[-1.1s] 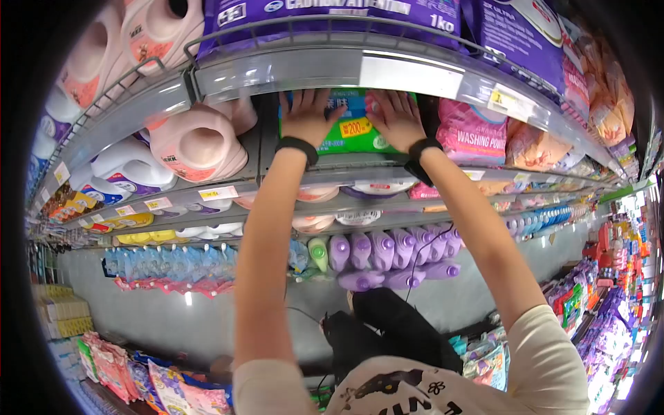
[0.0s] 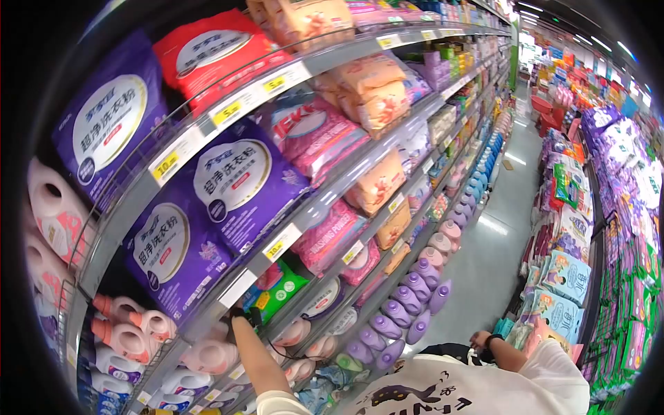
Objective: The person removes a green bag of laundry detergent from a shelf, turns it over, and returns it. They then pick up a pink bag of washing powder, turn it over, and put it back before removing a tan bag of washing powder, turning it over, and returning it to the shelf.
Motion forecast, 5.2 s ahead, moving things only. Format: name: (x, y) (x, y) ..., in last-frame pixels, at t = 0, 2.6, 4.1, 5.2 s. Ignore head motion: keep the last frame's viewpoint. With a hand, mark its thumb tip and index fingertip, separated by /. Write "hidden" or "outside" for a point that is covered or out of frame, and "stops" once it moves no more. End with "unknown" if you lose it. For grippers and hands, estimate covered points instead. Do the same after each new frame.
pink IEKK washing powder pouch: (309, 135) (309, 135) (288, 142) (296, 138)

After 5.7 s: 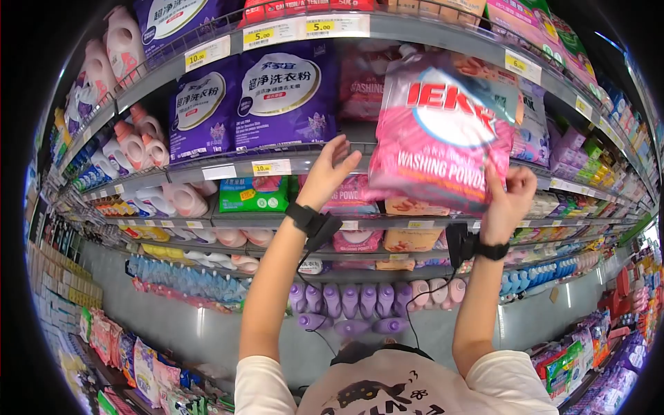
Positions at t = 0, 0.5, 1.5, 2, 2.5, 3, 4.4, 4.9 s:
pink IEKK washing powder pouch: (444, 133) (414, 241) (383, 292) (404, 273) (384, 278) (364, 290) (368, 319) (374, 323)
left hand: (357, 156)/(343, 136) (377, 292)/(364, 261) (435, 256)/(446, 228) (426, 245)/(423, 241) (406, 248)/(401, 245) (304, 231)/(305, 228) (377, 312)/(371, 310) (385, 317)/(381, 315)
right hand: (487, 167)/(511, 172) (471, 285)/(465, 264) (424, 301)/(430, 287) (447, 301)/(452, 276) (433, 291)/(437, 277) (459, 281)/(456, 283) (410, 306)/(409, 301) (400, 314)/(398, 309)

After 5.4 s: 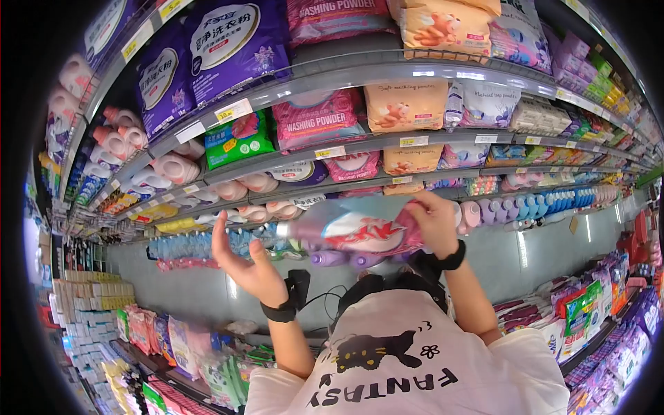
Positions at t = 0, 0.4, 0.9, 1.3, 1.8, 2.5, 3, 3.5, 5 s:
pink IEKK washing powder pouch: (358, 228) (391, 188) (401, 211) (393, 224) (395, 234) (367, 230) (369, 237) (366, 234) (413, 237)
left hand: (253, 233)/(224, 219) (332, 212)/(317, 194) (349, 208)/(349, 201) (358, 215)/(358, 208) (368, 229)/(373, 218) (306, 223)/(311, 220) (305, 225)/(311, 225) (321, 228)/(321, 224) (339, 231)/(342, 222)
right hand: (405, 209)/(405, 202) (453, 188)/(451, 180) (465, 196)/(463, 191) (433, 213)/(445, 184) (415, 212)/(417, 209) (434, 221)/(429, 211) (421, 211)/(424, 200) (412, 217)/(413, 201) (473, 197)/(474, 190)

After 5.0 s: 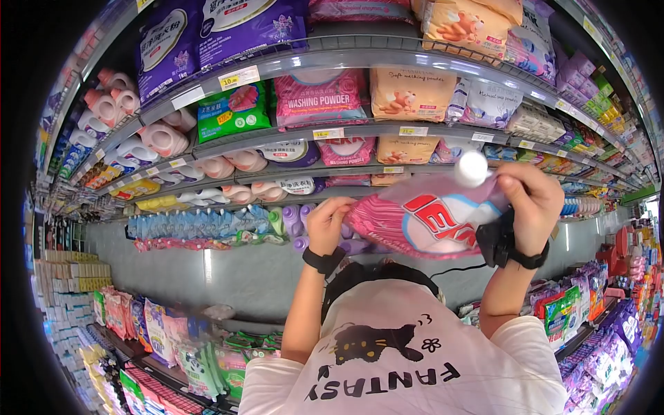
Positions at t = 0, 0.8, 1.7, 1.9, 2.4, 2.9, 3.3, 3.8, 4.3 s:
pink IEKK washing powder pouch: (431, 216) (445, 219) (440, 207) (436, 207) (432, 208) (424, 208) (421, 201) (385, 181) (373, 179)
left hand: (345, 209)/(349, 200) (352, 211)/(358, 209) (370, 202)/(375, 195) (368, 204)/(371, 199) (380, 197)/(382, 193) (376, 195)/(378, 194) (367, 183)/(365, 183) (295, 181)/(303, 187) (277, 190)/(282, 186)
right hand: (500, 178)/(500, 173) (518, 174)/(519, 167) (494, 164)/(493, 161) (491, 158)/(491, 156) (479, 171)/(478, 167) (461, 183)/(461, 179) (467, 172)/(473, 154) (444, 212)/(437, 184) (462, 197)/(444, 204)

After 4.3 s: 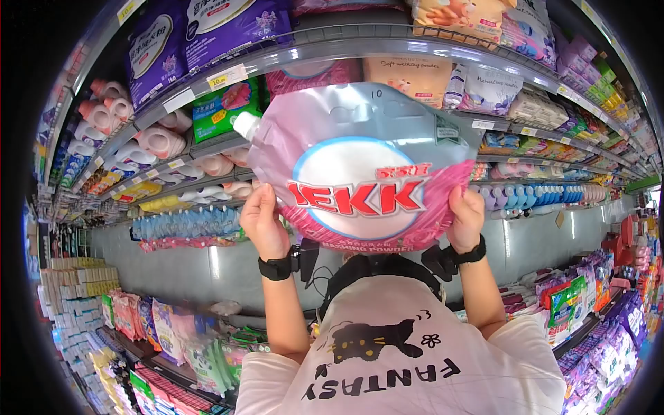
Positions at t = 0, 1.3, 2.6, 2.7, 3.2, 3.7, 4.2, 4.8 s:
pink IEKK washing powder pouch: (361, 174) (372, 206) (390, 182) (383, 183) (357, 155) (372, 168) (370, 165) (381, 163)
left hand: (265, 189)/(270, 185) (302, 197)/(308, 206) (346, 233)/(339, 204) (347, 240)/(346, 217) (308, 220)/(316, 203) (314, 217)/(326, 206) (311, 218)/(328, 209) (322, 218)/(336, 206)
right hand: (457, 190)/(438, 197) (445, 183)/(439, 189) (488, 133)/(465, 146) (498, 130)/(464, 131) (453, 206)/(435, 178) (445, 185)/(430, 185) (448, 183)/(434, 184) (454, 183)/(444, 184)

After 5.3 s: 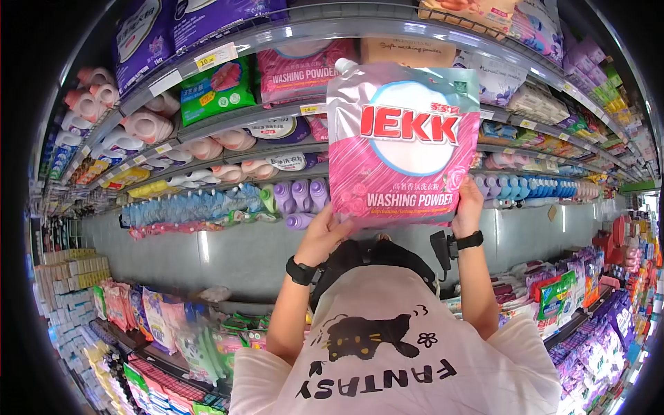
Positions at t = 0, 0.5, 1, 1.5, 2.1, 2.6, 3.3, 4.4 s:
pink IEKK washing powder pouch: (403, 143) (405, 142) (398, 147) (384, 141) (386, 153) (374, 166) outside outside
left hand: (346, 220)/(347, 199) (336, 201)/(345, 207) (329, 207)/(343, 200) (332, 218)/(326, 189) (341, 221)/(334, 188) (290, 183)/(301, 179) outside outside
right hand: (466, 177)/(456, 176) (469, 175)/(459, 169) (461, 176)/(453, 169) (453, 181)/(448, 172) (431, 199)/(435, 186) (430, 194)/(430, 182) (445, 11)/(431, 11) outside

